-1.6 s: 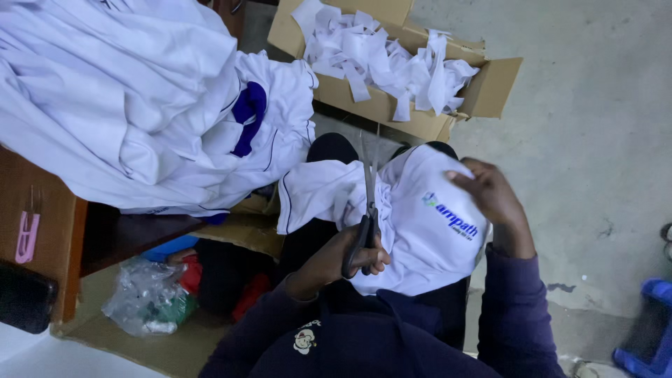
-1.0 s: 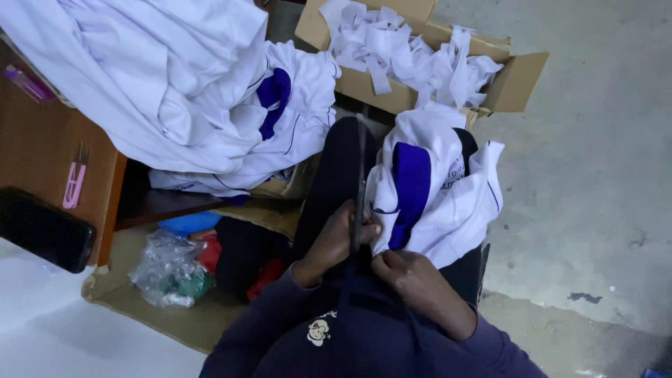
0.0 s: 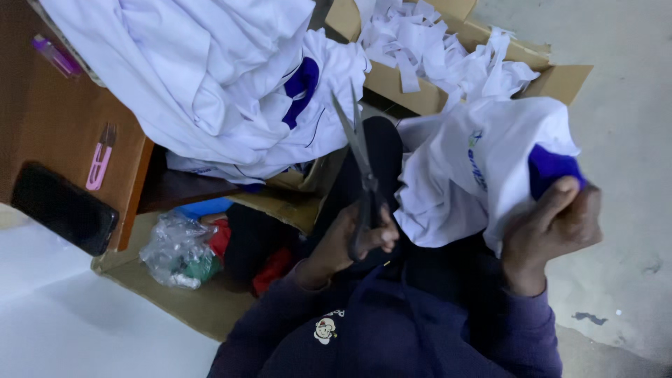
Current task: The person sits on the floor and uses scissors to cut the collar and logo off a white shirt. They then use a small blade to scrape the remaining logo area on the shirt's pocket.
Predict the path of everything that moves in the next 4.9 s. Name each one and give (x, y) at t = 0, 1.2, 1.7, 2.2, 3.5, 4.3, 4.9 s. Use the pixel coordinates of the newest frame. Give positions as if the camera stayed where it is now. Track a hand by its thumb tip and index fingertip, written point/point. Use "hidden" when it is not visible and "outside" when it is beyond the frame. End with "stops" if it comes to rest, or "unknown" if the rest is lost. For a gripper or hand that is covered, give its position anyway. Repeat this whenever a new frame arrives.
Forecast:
large black-handled scissors: (366, 178) (408, 207) (303, 140) (382, 148) (379, 137) (450, 120) (376, 285)
white polo shirt with blue collar: (485, 168) (420, 197) (416, 195) (449, 168) (455, 178) (482, 165) (477, 152)
white embroidery backing piece: hidden hidden (413, 196) (492, 176) (488, 183) (490, 203) (519, 187)
left hand: (395, 243)/(389, 225) (410, 287)/(434, 262) (355, 190)/(344, 172) (409, 193)/(416, 177) (416, 204)/(405, 204) (444, 159)/(435, 136) (346, 307)/(349, 307)
right hand: (582, 192)/(558, 202) (402, 198)/(399, 183) (431, 205)/(421, 196) (513, 179)/(494, 173) (488, 188)/(486, 192) (460, 232)/(488, 206) (511, 196)/(512, 172)

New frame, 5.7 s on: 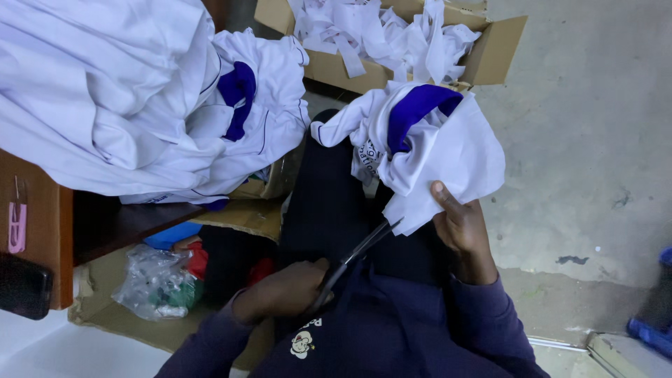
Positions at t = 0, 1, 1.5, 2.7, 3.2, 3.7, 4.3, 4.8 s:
large black-handled scissors: (349, 261) (375, 233) (384, 214) (366, 246) (375, 253) (391, 240) (394, 240) (398, 234)
white polo shirt with blue collar: (410, 139) (397, 146) (391, 146) (406, 142) (402, 145) (397, 148) (396, 149) (387, 153)
white embroidery backing piece: (457, 168) (435, 193) (423, 203) (480, 195) (474, 196) (468, 197) (472, 197) (458, 200)
left hand: (333, 301)/(326, 292) (361, 274)/(357, 268) (384, 254)/(374, 251) (337, 279)/(336, 261) (353, 286)/(350, 275) (369, 280)/(365, 263) (375, 284)/(370, 267) (379, 276)/(374, 249)
right hand: (437, 189)/(439, 159) (400, 217)/(405, 218) (386, 230)/(395, 234) (457, 218)/(460, 216) (471, 206)/(468, 209) (458, 217)/(458, 224) (465, 221)/(469, 226) (442, 231)/(449, 233)

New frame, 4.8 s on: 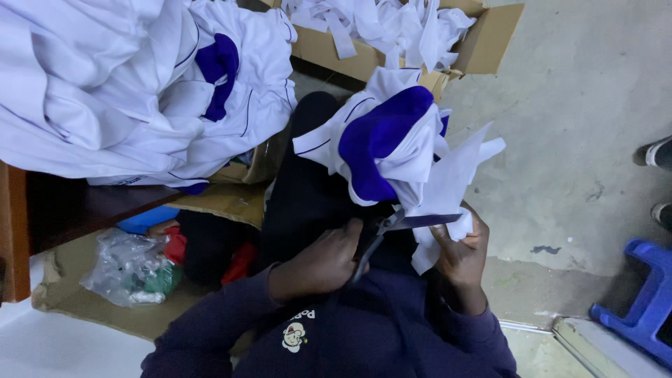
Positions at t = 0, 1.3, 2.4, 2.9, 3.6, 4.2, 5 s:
large black-handled scissors: (386, 225) (384, 224) (375, 231) (375, 235) (384, 241) (368, 238) (267, 180)
white polo shirt with blue collar: (378, 140) (380, 141) (385, 156) (383, 158) (376, 157) (365, 160) (343, 145)
white embroidery backing piece: (449, 191) (465, 200) (473, 208) (466, 218) (447, 234) (420, 232) (417, 191)
left hand: (366, 267)/(361, 239) (342, 256)/(339, 237) (343, 269)/(346, 245) (350, 271)/(345, 255) (357, 281)/(347, 266) (344, 273)/(339, 253) (298, 216)/(286, 205)
right hand: (431, 222)/(438, 225) (439, 215)/(444, 215) (457, 207)/(458, 195) (452, 227)/(453, 223) (435, 244)/(439, 207) (393, 244)/(401, 219) (404, 192)/(414, 181)

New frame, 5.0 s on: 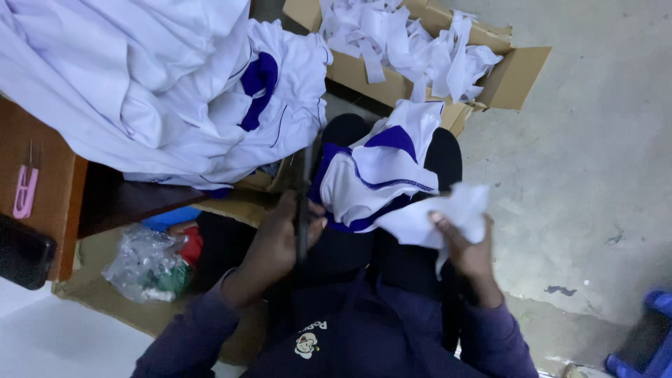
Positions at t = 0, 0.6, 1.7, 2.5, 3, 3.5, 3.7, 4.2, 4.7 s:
large black-handled scissors: (304, 194) (319, 151) outside outside outside outside outside outside hidden
white polo shirt with blue collar: (378, 168) (377, 151) hidden hidden (146, 53) stops
white embroidery backing piece: (441, 218) (460, 72) hidden hidden (453, 77) stops
pink thread snips: (26, 185) (26, 185) (26, 185) (26, 185) hidden hidden hidden (355, 303) (340, 211)
white polo shirt with blue collar: (273, 100) (273, 100) (273, 100) (273, 100) (273, 100) (265, 126) (264, 127) (346, 170) (348, 166)
left hand: (330, 232)/(318, 220) (345, 179)/(331, 173) outside outside (45, 191)/(27, 175) (228, 154)/(193, 144) (190, 139)/(185, 133) (348, 291)/(341, 302) (344, 223)/(352, 201)
right hand: (431, 218)/(440, 209) (482, 28)/(474, 46) unknown

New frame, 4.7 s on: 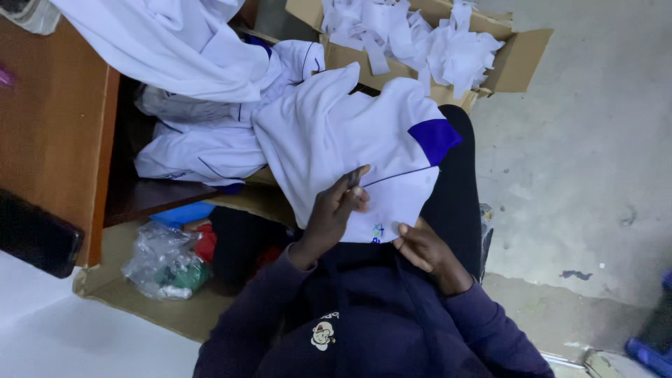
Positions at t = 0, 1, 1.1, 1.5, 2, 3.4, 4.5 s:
pink thread snips: (355, 184) (391, 172) (395, 176) (400, 212) (395, 203) (403, 203) (408, 201)
white polo shirt with blue collar: (357, 152) (379, 170) (386, 162) (375, 160) (379, 158) stops
left hand: (359, 193)/(366, 173) (389, 177)/(392, 165) (387, 188)/(383, 156) (394, 224)/(407, 205) (393, 221)/(407, 203) (396, 217)/(405, 206) (399, 219)/(410, 200)
right hand: (398, 228)/(388, 205) (426, 217)/(433, 194) (433, 207)/(438, 187) (425, 197)/(427, 209) (430, 192)/(429, 201) (428, 191)/(426, 198) (426, 200)/(427, 206)

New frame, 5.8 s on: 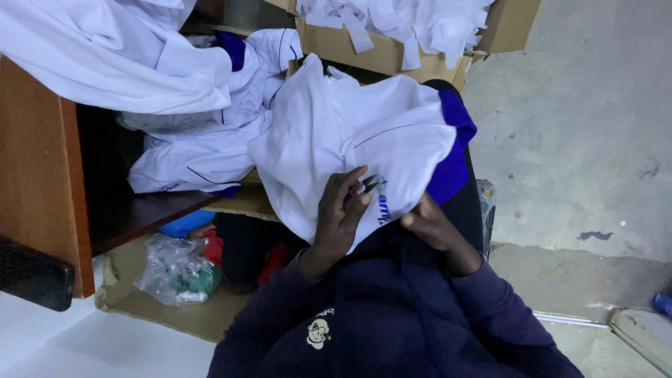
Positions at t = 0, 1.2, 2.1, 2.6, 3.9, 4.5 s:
pink thread snips: (365, 186) (363, 204) (390, 218) (389, 220) (390, 218) (389, 227)
left hand: (370, 200)/(366, 172) (354, 203)/(364, 171) (397, 230)/(403, 202) (400, 229)/(405, 205) (393, 228)/(400, 205) (395, 238)/(400, 214)
right hand: (403, 224)/(393, 185) (419, 197)/(422, 198) (430, 194)/(433, 199) stops

